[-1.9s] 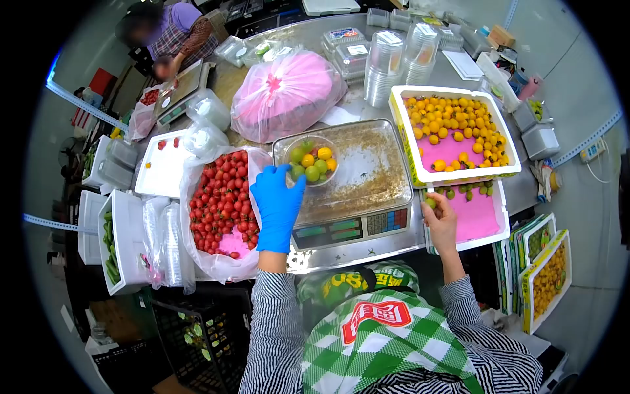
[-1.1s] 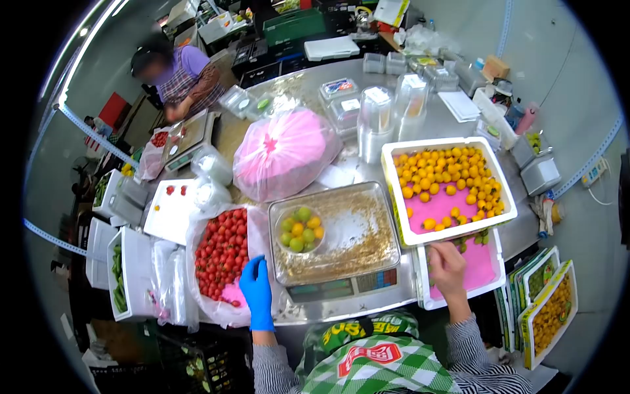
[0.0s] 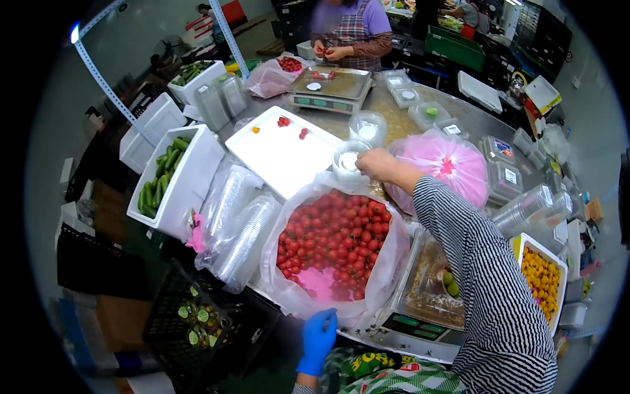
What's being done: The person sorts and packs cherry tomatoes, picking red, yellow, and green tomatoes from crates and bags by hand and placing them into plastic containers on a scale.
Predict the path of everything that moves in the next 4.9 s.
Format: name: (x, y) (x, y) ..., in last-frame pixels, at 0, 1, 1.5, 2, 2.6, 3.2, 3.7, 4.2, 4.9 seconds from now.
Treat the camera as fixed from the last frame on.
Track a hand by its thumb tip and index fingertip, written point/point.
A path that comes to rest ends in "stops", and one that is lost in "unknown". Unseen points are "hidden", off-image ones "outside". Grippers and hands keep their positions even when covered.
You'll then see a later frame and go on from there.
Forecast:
clear tub of green and yellow tomatoes: (448, 283) (448, 283) (452, 273) (455, 275) (189, 305) (178, 333) hidden hidden hidden
clear round lid with green label: (351, 160) (474, 277) (466, 275) (460, 278) (173, 318) (174, 331) hidden hidden hidden
clear plastic tub with white label: (526, 205) (526, 205) (526, 205) (526, 205) (526, 205) (526, 205) (526, 205) (531, 203) (546, 202)
short stack of clear plastic tubs: (535, 200) (535, 200) (535, 200) (535, 200) (535, 200) (535, 200) (535, 200) (538, 197) (560, 200)
left hand: (336, 317)/(335, 312) (409, 288)/(412, 279) (448, 284)/(438, 269) (454, 292)/(433, 271) (178, 326)/(180, 310) (173, 337)/(179, 331) unknown
right hand: (365, 172)/(366, 170) (494, 266)/(488, 260) (478, 256)/(474, 254) (489, 270)/(477, 259) (276, 329)/(278, 290) (278, 301)/(277, 298) unknown

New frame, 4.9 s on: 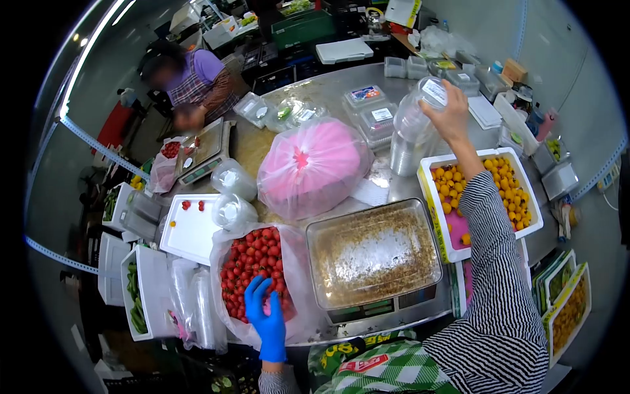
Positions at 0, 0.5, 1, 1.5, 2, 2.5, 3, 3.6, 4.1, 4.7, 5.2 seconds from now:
clear plastic tub with white label: (415, 113) (367, 180) (250, 216) (324, 267) (318, 273) (356, 269) (354, 263) stops
short stack of clear plastic tubs: (426, 100) (390, 173) (375, 185) (373, 182) (377, 180) (381, 173) stops
left hand: (274, 295)/(268, 282) (364, 213)/(364, 202) (247, 242)/(254, 241) (298, 294)/(295, 290) (323, 309)/(325, 300) (351, 301)/(357, 293) (353, 296)/(359, 281) (250, 354)/(226, 356) (272, 377)/(264, 380) (273, 367)/(271, 369) (266, 341)/(265, 335)
right hand: (423, 104)/(444, 81) (416, 167)/(404, 153) (404, 181)/(391, 174) (385, 155)/(376, 173) (390, 166)/(390, 175) (397, 178)/(394, 181) (370, 246)/(370, 242) (429, 221)/(429, 215) (444, 203)/(442, 202) (452, 202)/(448, 203) (454, 202)/(449, 202)

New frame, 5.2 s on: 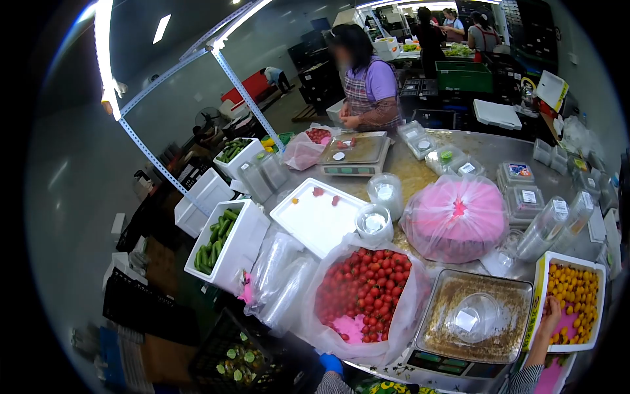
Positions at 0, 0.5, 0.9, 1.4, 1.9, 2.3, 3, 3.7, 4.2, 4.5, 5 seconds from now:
left hand: (323, 348)/(325, 342) (334, 352)/(333, 352) (336, 354)/(335, 354) (333, 348)/(337, 342) (341, 350)/(334, 350) (340, 355)/(336, 354) stops

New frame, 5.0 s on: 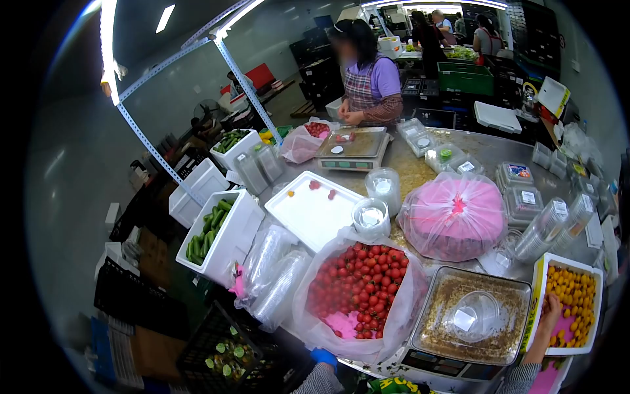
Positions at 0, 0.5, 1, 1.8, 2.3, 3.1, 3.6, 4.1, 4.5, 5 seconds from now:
left hand: (330, 353)/(328, 351) (330, 353)/(327, 352) (330, 354)/(329, 353) (311, 348)/(317, 341) (321, 323)/(322, 314) (312, 335)/(314, 320) (320, 327)/(323, 320) (317, 331)/(323, 326) (325, 337)/(327, 329) (310, 356)/(317, 354)
right hand: (553, 295)/(551, 294) (554, 295)/(550, 295) (553, 295)/(551, 293) (556, 321)/(554, 318) (323, 340)/(323, 328) (326, 337)/(337, 329) (325, 330)/(328, 325) (322, 331)/(323, 329) (335, 334)/(336, 338) (324, 364)/(327, 363)

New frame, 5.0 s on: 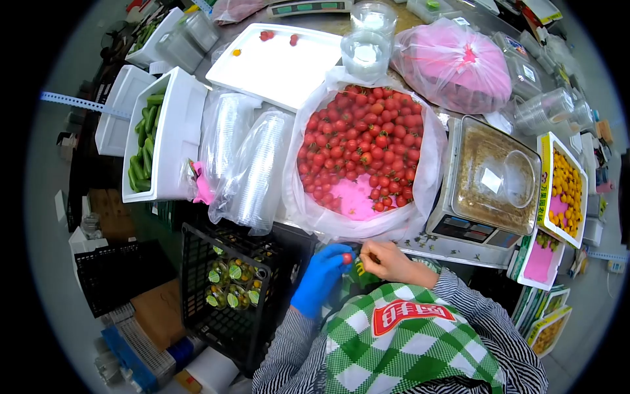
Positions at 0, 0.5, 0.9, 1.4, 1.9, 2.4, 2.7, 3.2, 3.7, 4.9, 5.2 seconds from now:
handful of red cherry tomatoes: (346, 259) (343, 240) (341, 227) (339, 213) (331, 221) (323, 220) (302, 193) (319, 214) (300, 221) (295, 208) (299, 190)
left hand: (342, 256)/(348, 248) (337, 220)/(331, 217) (335, 223)/(326, 216) (342, 219)/(336, 206) (330, 207)/(339, 204) (316, 207)/(326, 204) (312, 192)/(312, 183) (332, 212)/(330, 209) (312, 217)/(313, 214) (293, 196)/(299, 195) (282, 179)/(294, 183)
right hand: (364, 260)/(367, 257) (350, 230)/(354, 224) (344, 226)/(351, 214) (350, 220)/(354, 208) (358, 210)/(361, 201) (355, 234)/(358, 215) (357, 226)/(361, 220) (355, 222)/(356, 212) (330, 216)/(327, 205) (311, 217)/(306, 201) (315, 213)/(313, 200)

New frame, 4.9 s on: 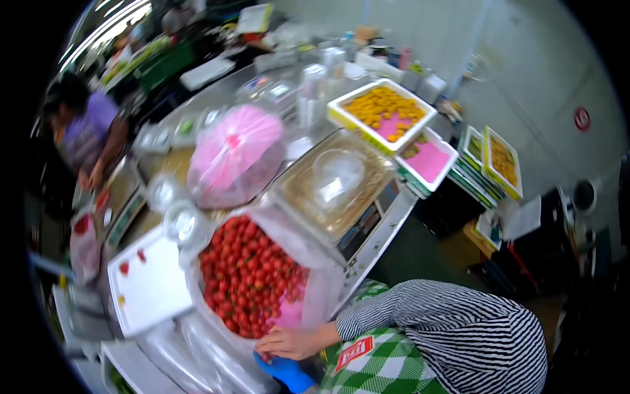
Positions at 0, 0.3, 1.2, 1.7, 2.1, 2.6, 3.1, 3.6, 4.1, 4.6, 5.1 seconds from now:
handful of red cherry tomatoes: (266, 357) (251, 346) (261, 362) (267, 358) (266, 358) (264, 331) (263, 315) (267, 297) (263, 282) (328, 161) (334, 175)
left hand: (256, 352)/(258, 347) (237, 352)/(245, 346) (246, 364)/(253, 357) (249, 362)/(258, 357) (247, 360)/(257, 353) (245, 338)/(251, 322) (245, 324)/(245, 304) (255, 304)/(242, 291) (228, 328)/(231, 310) (245, 348)/(249, 336) (255, 331)/(257, 322)
right hand: (276, 351)/(261, 347) (279, 345)/(268, 340) (276, 351)/(272, 348) (276, 345)/(266, 338) (294, 331)/(290, 328) (280, 277)/(263, 284) (272, 296)/(257, 304) (266, 277)/(250, 284) (266, 256)/(249, 263) (340, 141)/(321, 143) (345, 140)/(339, 146)

